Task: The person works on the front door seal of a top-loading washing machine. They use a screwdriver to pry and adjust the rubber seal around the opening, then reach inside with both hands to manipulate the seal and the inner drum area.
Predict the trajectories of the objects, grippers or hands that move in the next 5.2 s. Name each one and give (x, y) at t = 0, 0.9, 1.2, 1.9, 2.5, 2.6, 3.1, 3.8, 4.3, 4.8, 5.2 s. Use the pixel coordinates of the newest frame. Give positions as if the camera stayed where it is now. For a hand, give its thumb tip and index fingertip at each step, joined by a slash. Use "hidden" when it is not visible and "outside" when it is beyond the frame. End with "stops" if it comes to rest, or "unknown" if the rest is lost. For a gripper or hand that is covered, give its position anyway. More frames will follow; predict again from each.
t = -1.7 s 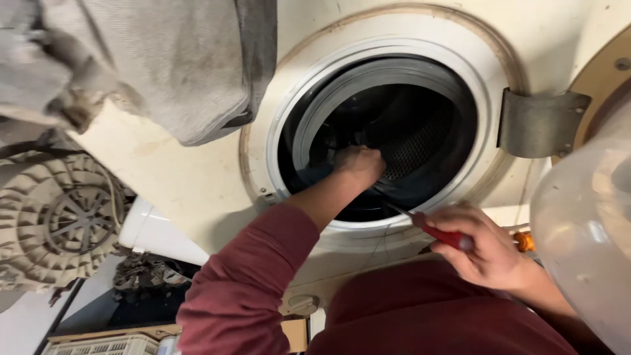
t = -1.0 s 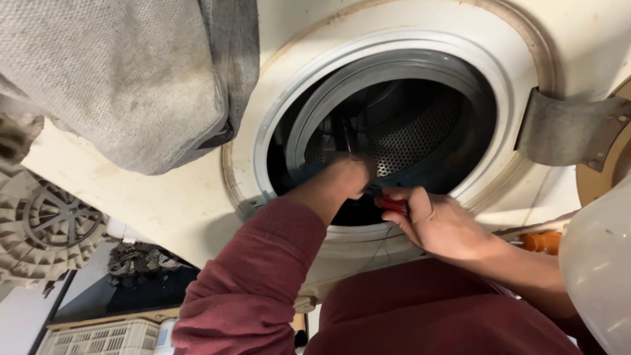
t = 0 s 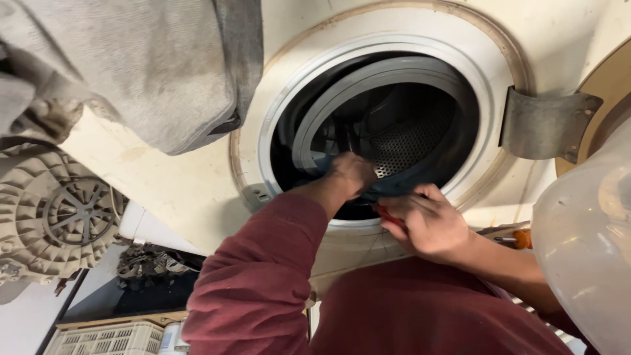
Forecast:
red-handled screwdriver: (386, 213) (477, 246) (453, 268) (420, 258) (407, 255) (406, 253) (402, 269) (405, 254) (400, 260) (401, 269) (388, 284)
grey rubber door seal: (370, 77) (302, 35) (290, 44) (281, 50) (274, 81) (268, 81) (279, 115) (252, 164) (258, 168) (281, 194) (297, 171)
left hand: (358, 184)/(360, 183) (341, 180)/(339, 174) (342, 191)/(344, 182) (354, 188)/(365, 175) (360, 179)/(348, 205) (354, 179)/(346, 198) (352, 193)/(346, 210) (355, 239)/(328, 204) (352, 244)/(336, 210) (358, 262)/(330, 226) (342, 239)/(313, 214)
right hand: (383, 223)/(400, 212) (508, 296)/(517, 283) (490, 325)/(497, 320) (452, 314)/(457, 310) (439, 317)/(442, 308) (437, 317)/(441, 309) (429, 340)/(438, 333) (413, 321)/(420, 313) (412, 332)/(417, 321) (421, 341)/(426, 335) (414, 354)/(413, 353)

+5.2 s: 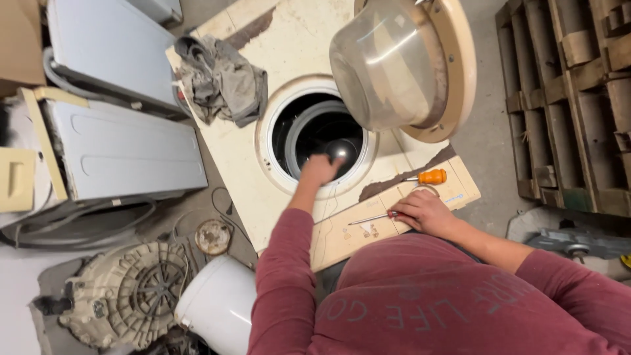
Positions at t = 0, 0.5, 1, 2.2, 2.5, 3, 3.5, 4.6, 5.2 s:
red-handled screwdriver: (385, 216) (379, 205) (389, 204) (400, 201) stops
orange-handled screwdriver: (429, 177) (429, 177) (429, 177) (395, 157) (331, 115) hidden hidden hidden hidden
grey rubber door seal: (317, 109) (308, 111) (317, 115) (329, 114) (329, 118) (327, 116) stops
left hand: (343, 157)/(330, 162) (304, 158)/(293, 141) (308, 139)/(298, 129) (321, 131)/(311, 117) (319, 133)/(312, 120) (323, 129)/(313, 117) (321, 132)/(310, 115) stops
right hand: (397, 220)/(392, 210) (391, 211)/(387, 192) (396, 199)/(384, 184) (377, 152)/(369, 135) (321, 111)/(315, 99) (330, 98)/(330, 94) (337, 105)/(334, 104) (342, 103)/(338, 102) (342, 102)/(338, 101)

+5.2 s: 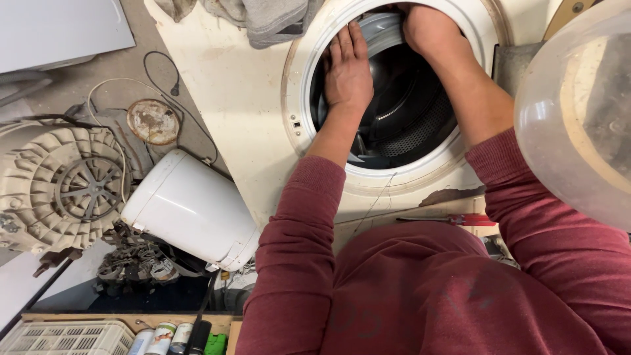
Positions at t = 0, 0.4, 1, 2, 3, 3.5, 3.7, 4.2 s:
grey rubber door seal: (381, 33) (382, 32) (375, 33) (378, 36) (375, 48) (373, 53) stops
left hand: (361, 61)/(351, 21) (360, 63)/(350, 20) (363, 71)/(349, 23) (365, 76)/(351, 26) (352, 85)/(346, 39) (361, 95)/(345, 45) stops
right hand: (410, 12)/(402, 5) outside (397, 6)/outside (401, 4)/outside (406, 18)/(399, 10) (397, 17)/(395, 8) stops

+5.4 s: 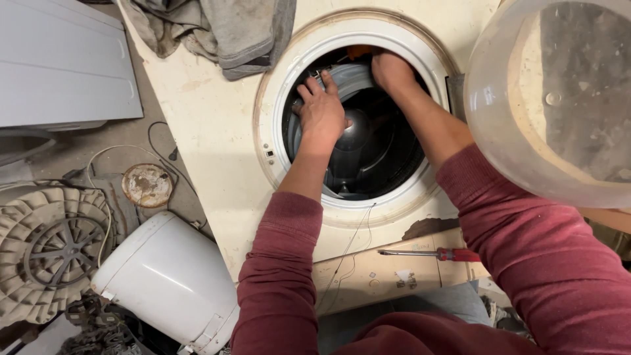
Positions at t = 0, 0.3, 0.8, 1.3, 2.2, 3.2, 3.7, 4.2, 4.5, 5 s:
left hand: (350, 123)/(322, 70) (349, 123)/(321, 69) (349, 117)/(321, 63) (316, 65)/(309, 52) (322, 89)/(319, 88) (326, 95)/(320, 95) (334, 85)/(325, 91) (345, 90)/(324, 94) (351, 90)/(326, 95) (336, 94)/(321, 99)
right hand: (378, 49)/(378, 47) (372, 45)/(374, 41) (371, 41)/(371, 36) (374, 57)/(374, 51) (370, 55)/(369, 45) (379, 57)/(383, 43) (376, 58)/(378, 45) (376, 59)/(378, 48) (379, 62)/(381, 53) (374, 53)/(376, 46)

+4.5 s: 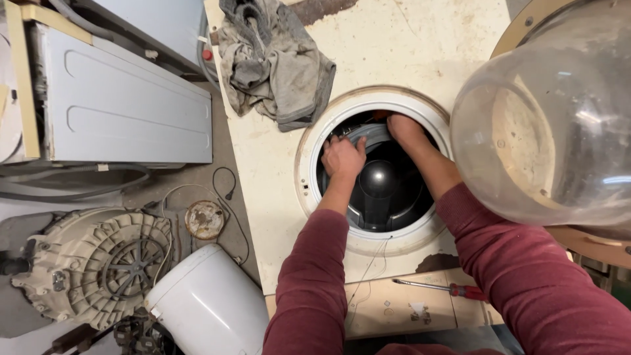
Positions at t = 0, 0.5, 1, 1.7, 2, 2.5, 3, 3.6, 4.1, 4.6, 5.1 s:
left hand: (364, 137)/(345, 142) (352, 141)/(341, 145) (350, 119)/(343, 117) (341, 125)/(339, 113) (343, 126)/(342, 114) (343, 128)/(344, 116) (342, 122)/(342, 111) (341, 125)/(341, 112) (340, 126)/(340, 113) (341, 125)/(341, 112) (361, 119)/(358, 119)
right hand: (389, 118)/(391, 111) (386, 111)/(389, 106) (383, 113)/(386, 104) (384, 114)/(386, 109) (384, 114)/(385, 109) (381, 116)/(388, 107) (383, 112)/(389, 102) (385, 112)/(391, 102) (385, 112)/(392, 104) (388, 126)/(397, 118) (394, 137)/(403, 128)

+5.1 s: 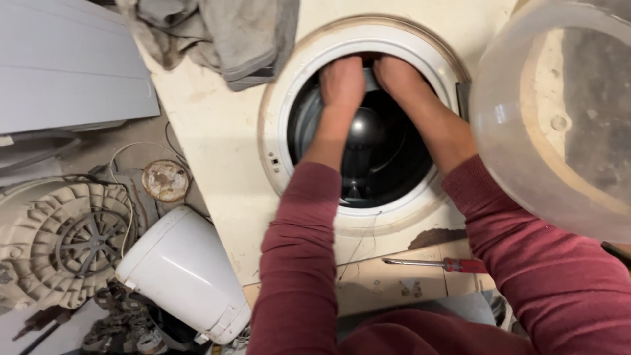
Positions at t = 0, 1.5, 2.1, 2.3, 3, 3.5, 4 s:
orange-handled screwdriver: hidden (384, 90) (380, 91) (377, 89) (386, 95) (387, 95) (398, 87)
grey rubber door seal: (369, 79) (383, 118) (381, 116) (378, 115) (375, 120) (361, 127) (357, 124)
left hand: (359, 65)/(355, 64) (381, 103)/(364, 87) (378, 100)/(364, 85) (379, 101)/(361, 82) (383, 152)/(369, 132) (400, 188)/(396, 172) (400, 174)/(406, 172)
right hand: (399, 90)/(410, 79) (400, 99)/(409, 82) (393, 91)/(398, 81) (398, 91)/(401, 81) (398, 95)/(401, 80) (400, 84)/(401, 77) (413, 95)/(428, 87)

